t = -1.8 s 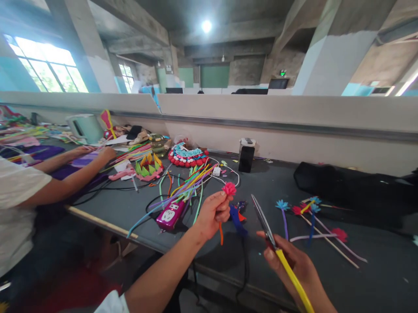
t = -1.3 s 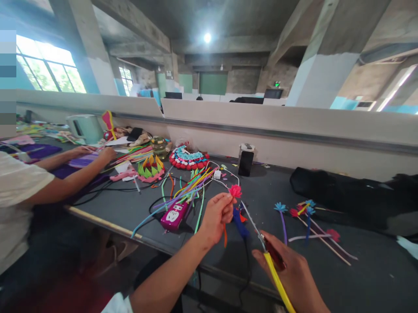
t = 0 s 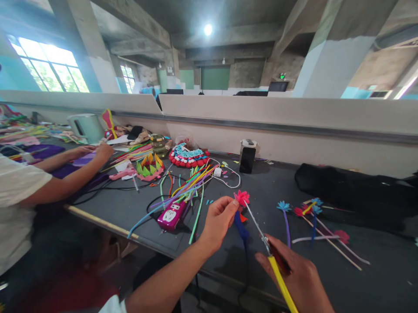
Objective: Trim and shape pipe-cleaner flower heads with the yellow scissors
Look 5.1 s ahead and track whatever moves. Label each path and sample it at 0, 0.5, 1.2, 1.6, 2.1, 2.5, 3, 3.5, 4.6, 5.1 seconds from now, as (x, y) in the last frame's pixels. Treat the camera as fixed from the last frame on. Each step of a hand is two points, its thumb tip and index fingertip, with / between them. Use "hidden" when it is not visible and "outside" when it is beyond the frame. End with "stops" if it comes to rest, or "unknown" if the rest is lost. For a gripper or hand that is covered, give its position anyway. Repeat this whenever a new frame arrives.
scissors with yellow and red handles: (269, 250) (275, 254) (271, 255) (272, 252) (274, 252) (284, 256) (285, 258) (283, 255) (275, 259) (275, 257)
left hand: (240, 200)/(241, 212) (241, 202)/(242, 214) (237, 199)/(239, 210) (242, 201)/(243, 213) (242, 206)/(241, 216) (242, 207)/(243, 218) (245, 207)/(244, 218) (238, 201)/(237, 212) stops
right hand: (260, 255)/(259, 240) (271, 256)/(255, 255) (261, 258)/(257, 245) (263, 258)/(263, 244) (266, 257)/(265, 243) (278, 263)/(263, 261) (290, 261)/(268, 264) (288, 263)/(268, 258) (264, 265)/(262, 251) (265, 261)/(266, 248)

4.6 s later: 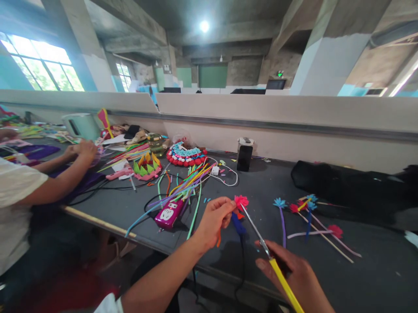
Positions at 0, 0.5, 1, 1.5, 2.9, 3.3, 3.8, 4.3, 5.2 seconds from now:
pink pipe-cleaner flower with orange stem: (241, 203) (238, 200) (240, 201) (241, 202) (235, 197) (240, 200) stops
left hand: (236, 203)/(235, 213) (235, 201)/(236, 210) (237, 205)/(237, 214) (239, 206)/(240, 214) (232, 199)/(231, 204) (236, 203)/(235, 208) (236, 204)/(234, 210) stops
right hand: (259, 260)/(257, 247) (259, 257)/(261, 244) (260, 258)/(261, 244) (262, 259)/(256, 254) (258, 260)/(256, 245) (259, 255)/(262, 236) stops

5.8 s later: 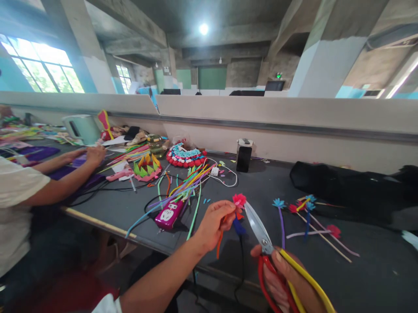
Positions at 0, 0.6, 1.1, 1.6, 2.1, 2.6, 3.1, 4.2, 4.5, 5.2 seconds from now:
right hand: (270, 251)/(252, 254) (257, 254)/(258, 235) (257, 253)/(261, 234) (257, 258)/(256, 245) (258, 255)/(259, 237) (256, 257)/(257, 242) (261, 259)/(249, 257) (256, 254)/(256, 239) (257, 253)/(258, 239) (262, 256)/(253, 252)

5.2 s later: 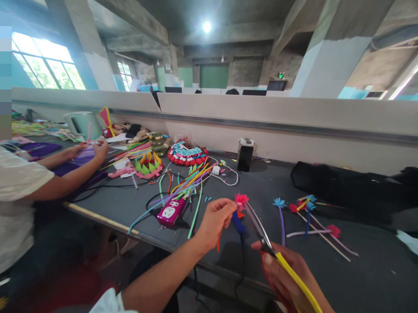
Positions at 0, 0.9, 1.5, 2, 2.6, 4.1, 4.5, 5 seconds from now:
scissors with yellow and red handles: (271, 250) (269, 250) (267, 249) (268, 249) (270, 250) (268, 251) outside outside
pink pipe-cleaner flower with orange stem: (241, 202) (238, 200) (242, 203) (241, 203) (242, 203) (244, 203) (247, 231) outside
left hand: (239, 204)/(239, 211) (235, 200)/(236, 207) (238, 206)/(241, 212) (237, 206)/(240, 214) (239, 207)/(241, 212) (242, 205)/(244, 212) (245, 233)/(249, 243) outside
right hand: (263, 253)/(254, 249) (259, 256)/(256, 242) (259, 254)/(258, 242) (259, 254)/(258, 244) (269, 252)/(251, 252) (262, 259)/(253, 248) outside/(276, 288) outside

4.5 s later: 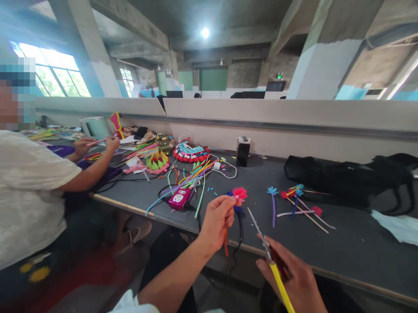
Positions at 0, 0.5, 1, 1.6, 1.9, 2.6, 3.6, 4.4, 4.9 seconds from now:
scissors with yellow and red handles: (270, 256) outside outside outside outside (277, 172) (260, 161) (261, 162) (268, 159)
pink pipe-cleaner flower with orange stem: (238, 197) (254, 241) (259, 252) (261, 250) (255, 237) (247, 154) (245, 133) (247, 135) (249, 136)
left hand: (236, 198)/(240, 206) (252, 249)/(251, 262) (258, 260)/(256, 273) (257, 260)/(262, 270) (252, 243)/(254, 254) (246, 156)/(248, 162) (246, 136)/(245, 142) (247, 138)/(249, 144) (250, 138)/(252, 143)
right hand: (260, 259)/(261, 240) outside/(280, 289) outside/(284, 296) outside outside/(264, 307) (274, 170)/(266, 169) (258, 163)/(259, 155) (262, 163)/(260, 156) (260, 159)/(260, 158)

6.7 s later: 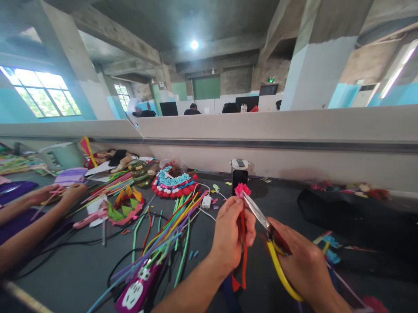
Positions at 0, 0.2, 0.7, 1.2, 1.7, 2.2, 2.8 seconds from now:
scissors with yellow and red handles: (270, 232) (271, 233) (272, 233) (271, 234) (272, 236) (287, 231) (286, 227)
left hand: (245, 199)/(246, 210) (247, 202)/(250, 214) (249, 203)/(251, 215) (246, 203)/(249, 215) (247, 204)/(254, 214) (240, 198)/(244, 202) (243, 197)/(245, 197)
right hand: (271, 236)/(265, 222) (272, 238)/(265, 223) (274, 239)/(265, 224) (273, 241)/(263, 224) (276, 244)/(264, 236) (278, 230)/(280, 221) (279, 227)/(279, 217)

